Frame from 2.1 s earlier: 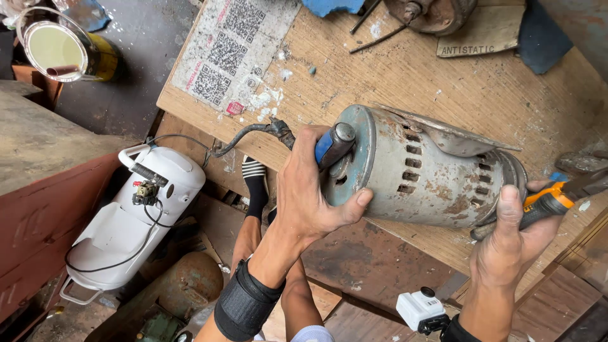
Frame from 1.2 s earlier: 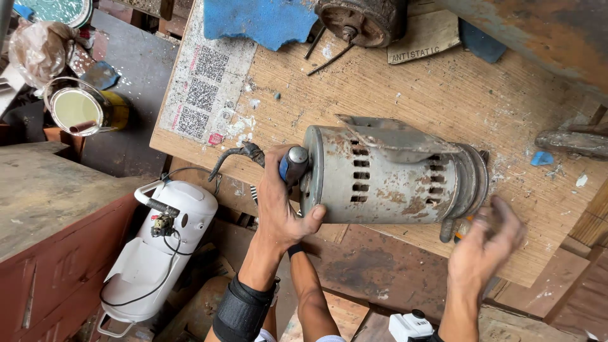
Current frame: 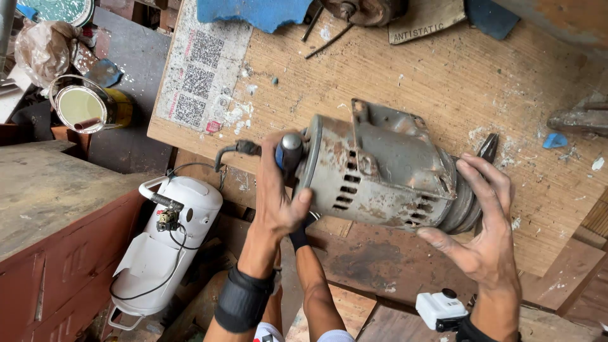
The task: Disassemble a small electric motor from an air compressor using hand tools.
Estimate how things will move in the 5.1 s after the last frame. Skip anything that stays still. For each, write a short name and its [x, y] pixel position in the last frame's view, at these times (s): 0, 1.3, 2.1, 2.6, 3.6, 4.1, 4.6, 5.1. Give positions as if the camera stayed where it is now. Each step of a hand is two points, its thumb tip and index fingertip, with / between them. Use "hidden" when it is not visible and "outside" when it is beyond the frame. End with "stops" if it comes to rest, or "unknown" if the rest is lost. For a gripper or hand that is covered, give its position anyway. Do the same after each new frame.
grey electric motor with pulley: [385, 173] [379, 175] [378, 169] [374, 175] [379, 169] [378, 168] [384, 152] [382, 160]
blue-handled screwdriver: [289, 155] [291, 136] [286, 143] [287, 144] [289, 149] [291, 145] [300, 132] [292, 137]
left hand: [309, 187]/[291, 133] [309, 176]/[299, 122] [303, 176]/[277, 117] [303, 177]/[288, 125] [305, 180]/[291, 128] [308, 176]/[296, 125] [317, 163]/[305, 121] [312, 166]/[299, 124]
right hand: [419, 235]/[463, 165] [395, 239]/[456, 169] [406, 244]/[445, 151] [393, 240]/[453, 168] [414, 237]/[440, 149] [415, 242]/[440, 151] [423, 224]/[446, 136] [426, 229]/[442, 146]

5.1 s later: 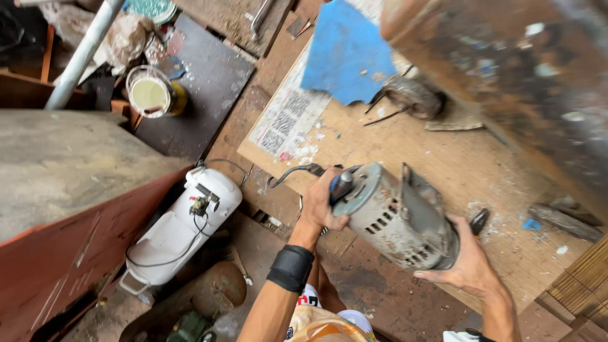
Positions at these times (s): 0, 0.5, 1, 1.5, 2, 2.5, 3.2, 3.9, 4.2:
grey electric motor with pulley: [399, 219] [395, 214] [397, 210] [401, 216] [408, 207] [394, 193] [435, 193] [434, 157] [457, 157]
blue-handled screwdriver: [339, 186] [338, 183] [340, 175] [339, 182] [343, 167] [333, 157] [374, 147] [375, 122] [393, 129]
left hand: [352, 214]/[344, 176] [351, 209]/[343, 173] [353, 201]/[342, 166] [352, 204]/[340, 165] [349, 191]/[339, 146] [343, 180]/[335, 138] [398, 149]/[365, 165] [395, 134]/[378, 126] [426, 134]/[383, 144]
right hand: [418, 278]/[443, 215] [423, 269]/[441, 212] [421, 259]/[441, 203] [418, 269]/[459, 228] [423, 268]/[466, 226] [410, 252]/[428, 267] [492, 236]/[488, 254] [481, 193]/[484, 219] [491, 197]/[489, 221]

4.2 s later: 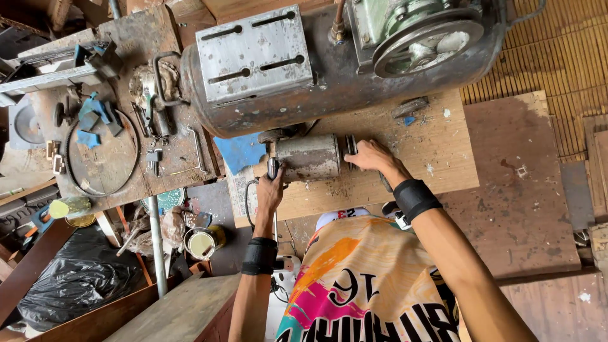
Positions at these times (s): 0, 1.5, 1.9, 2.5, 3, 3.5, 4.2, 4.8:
grey electric motor with pulley: [311, 158] [329, 163] [325, 165] [318, 163] [313, 164] [312, 168] stops
blue-handled screwdriver: [273, 175] [308, 160] [309, 158] [308, 158] [305, 159] stops
left hand: [283, 165]/[281, 182] [331, 152]/[318, 143] [330, 154]/[320, 142] [326, 160]/[316, 151] [321, 160]/[311, 151] [322, 163]/[310, 154] [320, 165]/[309, 156] [322, 161]/[309, 150]
right hand: [345, 157]/[364, 164] [357, 154]/[366, 135] [351, 172]/[366, 147] [352, 153]/[357, 161] [345, 184]/[357, 168] [355, 155]/[361, 168] [345, 197]/[355, 185] [352, 156]/[359, 157]

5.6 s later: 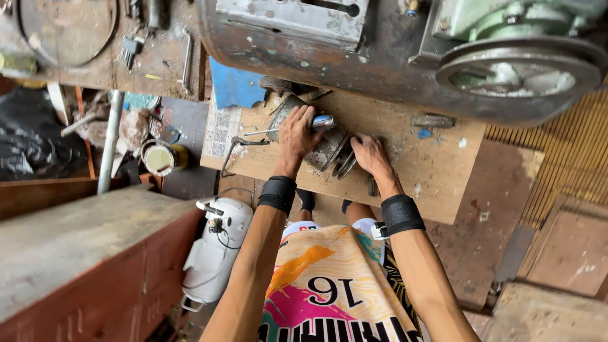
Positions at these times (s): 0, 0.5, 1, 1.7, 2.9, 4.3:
blue-handled screwdriver: [306, 125] [308, 150] [291, 181] [299, 137] [298, 116] [293, 113]
orange-handled pliers: [379, 152] [379, 152] [388, 142] [383, 130] [274, 49] [275, 77]
left hand: [323, 130]/[314, 114] [321, 140]/[313, 134] [312, 169]/[299, 161] [306, 126]/[309, 137] [302, 100]/[310, 112] [297, 96]/[304, 102]
right hand: [356, 136]/[356, 134] [345, 158]/[350, 157] [367, 165]/[387, 133] [387, 146]/[394, 123] [299, 66]/[283, 38] [308, 78]/[286, 57]

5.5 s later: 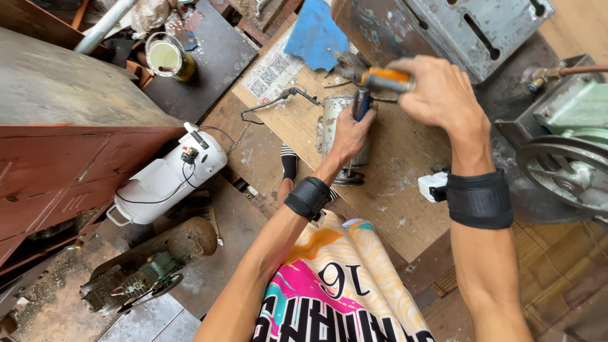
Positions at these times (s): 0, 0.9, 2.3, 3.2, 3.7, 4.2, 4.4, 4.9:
blue-handled screwdriver: [359, 114] [347, 109] [349, 110] [344, 109] [346, 112] [354, 114] [355, 113] [351, 109]
orange-handled pliers: [378, 77] [378, 76] [372, 78] [376, 71] [381, 38] [390, 34] [401, 33] [415, 32]
left hand: [376, 108]/[372, 112] [361, 95]/[357, 110] [363, 99]/[359, 111] [357, 98]/[354, 114] [361, 100]/[357, 112] [369, 103]/[366, 113] [371, 103]/[368, 113] [365, 99]/[364, 106]
right hand: [413, 99]/[392, 72] [395, 93]/[391, 59] [406, 80]/[378, 44] [391, 91]/[386, 64] [390, 66]/[406, 33] [405, 67]/[413, 37] [411, 53]/[421, 20] [412, 56]/[428, 26]

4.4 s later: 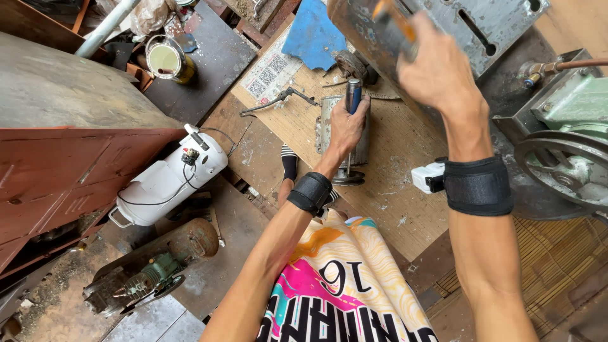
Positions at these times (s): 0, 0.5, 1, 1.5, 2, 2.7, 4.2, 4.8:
blue-handled screwdriver: [352, 107] [348, 103] [346, 104] [344, 104] [342, 104] [345, 118] [304, 136] [332, 189]
orange-handled pliers: [394, 24] [409, 23] [396, 19] [392, 17] [369, 77] [395, 96] [414, 174] [414, 177]
left hand: [368, 97]/[365, 107] [362, 93]/[361, 101] [360, 93]/[357, 104] [358, 93]/[355, 104] [354, 94]/[352, 107] [362, 108]/[359, 119] [315, 142]/[311, 141] [349, 203]/[338, 189]
right hand: [405, 44]/[414, 10] [406, 47]/[422, 16] [399, 45]/[413, 12] [400, 43]/[411, 12] [402, 79]/[389, 54] [391, 111]/[408, 90] [418, 193]/[434, 180] [412, 196]/[428, 179]

